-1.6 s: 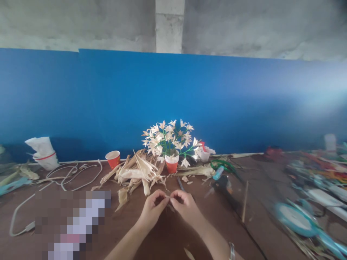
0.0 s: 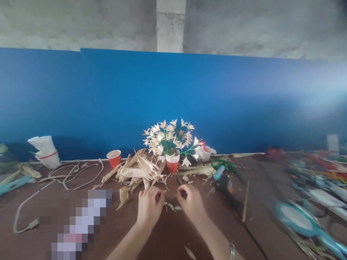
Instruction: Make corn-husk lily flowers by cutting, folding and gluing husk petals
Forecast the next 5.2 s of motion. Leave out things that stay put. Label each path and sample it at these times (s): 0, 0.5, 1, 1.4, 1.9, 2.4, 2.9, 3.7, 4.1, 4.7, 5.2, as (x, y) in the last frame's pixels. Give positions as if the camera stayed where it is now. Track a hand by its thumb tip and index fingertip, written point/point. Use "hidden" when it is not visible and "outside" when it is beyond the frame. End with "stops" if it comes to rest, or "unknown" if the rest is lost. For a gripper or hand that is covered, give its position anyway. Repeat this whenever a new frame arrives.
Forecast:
left hand: (162, 193)/(163, 199) (163, 202)/(170, 193) (167, 199)/(170, 201) (168, 201)/(170, 205) (167, 198)/(167, 204) (167, 197)/(169, 195) (162, 194)/(163, 200) (166, 201)/(170, 202) (167, 201)/(169, 204) (165, 198)/(166, 205) (160, 204)/(160, 204)
right hand: (180, 194)/(177, 196) (177, 205)/(178, 207) (175, 199)/(174, 202) (175, 200)/(174, 202) (173, 198)/(175, 202) (176, 195)/(175, 196) (182, 194)/(180, 198) (175, 199)/(172, 201) (175, 199)/(173, 201) (174, 198)/(172, 201) (178, 196)/(173, 199)

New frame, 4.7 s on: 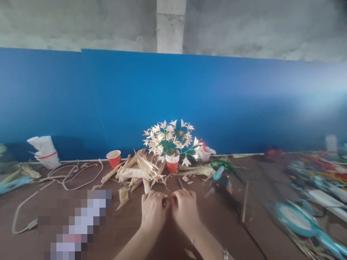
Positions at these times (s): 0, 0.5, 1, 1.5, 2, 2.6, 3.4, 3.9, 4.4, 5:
small corn husk petal: (190, 253) (190, 253) (190, 253) (190, 253) (190, 253) (190, 253) (190, 253) (190, 253) (178, 223) (167, 197)
left hand: (165, 198)/(166, 205) (160, 204)/(160, 204) (161, 200)/(164, 204) (160, 200)/(165, 194) (164, 201)/(166, 204) (161, 196)/(164, 194) (164, 198)/(166, 204) (160, 196)/(160, 202) outside/(192, 252) (166, 196)/(165, 204)
right hand: (174, 198)/(171, 201) (177, 197)/(173, 199) (171, 202)/(170, 202) (173, 199)/(171, 201) (173, 199)/(172, 203) (177, 196)/(174, 199) (176, 198)/(175, 201) (184, 190)/(182, 193) (184, 192)/(182, 194) (175, 202)/(169, 200)

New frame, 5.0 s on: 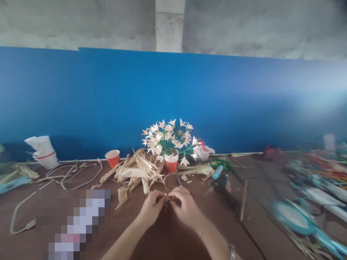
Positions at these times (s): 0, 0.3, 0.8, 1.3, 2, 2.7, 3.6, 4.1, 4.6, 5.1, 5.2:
pale green corn husk bundle: (199, 170) (199, 170) (199, 170) (199, 170) (199, 170) (199, 170) (199, 170) (196, 169) (203, 167) (179, 195) (172, 194)
left hand: (165, 196)/(164, 203) (165, 199)/(167, 199) (168, 195)/(165, 203) (165, 198)/(167, 201) (164, 199)/(165, 206) (163, 198)/(164, 205) (161, 199)/(162, 202) (161, 197)/(165, 196) (161, 196)/(164, 196) (168, 196)/(169, 199) (168, 198)/(169, 200)
right hand: (173, 201)/(167, 199) (173, 197)/(170, 198) (173, 199)/(169, 201) (173, 196)/(170, 198) (174, 198)/(171, 201) (172, 198)/(171, 202) (190, 188)/(185, 186) (204, 169)/(199, 168) (212, 169)/(209, 169) (184, 202)/(180, 199) (177, 204)/(172, 201)

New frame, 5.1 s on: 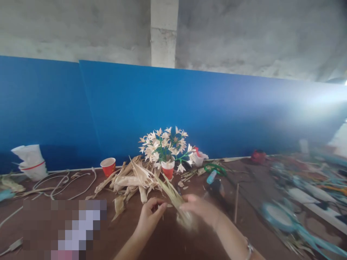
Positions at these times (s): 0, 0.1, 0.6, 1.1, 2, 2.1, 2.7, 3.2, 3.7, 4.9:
pale green corn husk bundle: (177, 201) (170, 200) (168, 202) (164, 200) hidden hidden (194, 175) stops
thin corn husk strip: hidden hidden hidden hidden (163, 197) (159, 191) (169, 187) (160, 197) (167, 192) (163, 196)
left hand: (165, 204)/(166, 206) (166, 205)/(166, 208) (163, 205)/(163, 214) (162, 207)/(162, 214) (157, 195)/(154, 203) (158, 196)/(155, 203) (164, 201)/(161, 204) (166, 207)/(162, 212) (160, 204)/(164, 206) (161, 206)/(166, 204)
right hand: (182, 208)/(177, 206) (174, 211)/(169, 208) (167, 208)/(166, 208) (166, 205)/(164, 210) unknown

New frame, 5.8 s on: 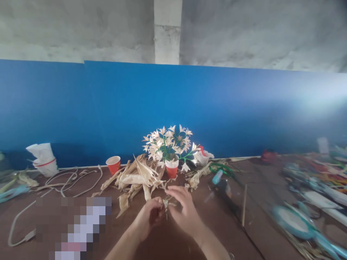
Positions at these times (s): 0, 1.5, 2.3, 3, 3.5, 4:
thin corn husk strip: (165, 201) (163, 191) (167, 195) (166, 202) stops
left hand: (162, 206)/(159, 208) (154, 190)/(151, 200) (166, 197)/(164, 206) (166, 198)/(165, 206) (171, 202)/(170, 212) (171, 204)/(169, 217)
right hand: (171, 203)/(166, 195) (194, 186)/(189, 179) (173, 198)/(170, 203) (170, 201)/(166, 198) (174, 197)/(173, 203) (172, 197)/(172, 204)

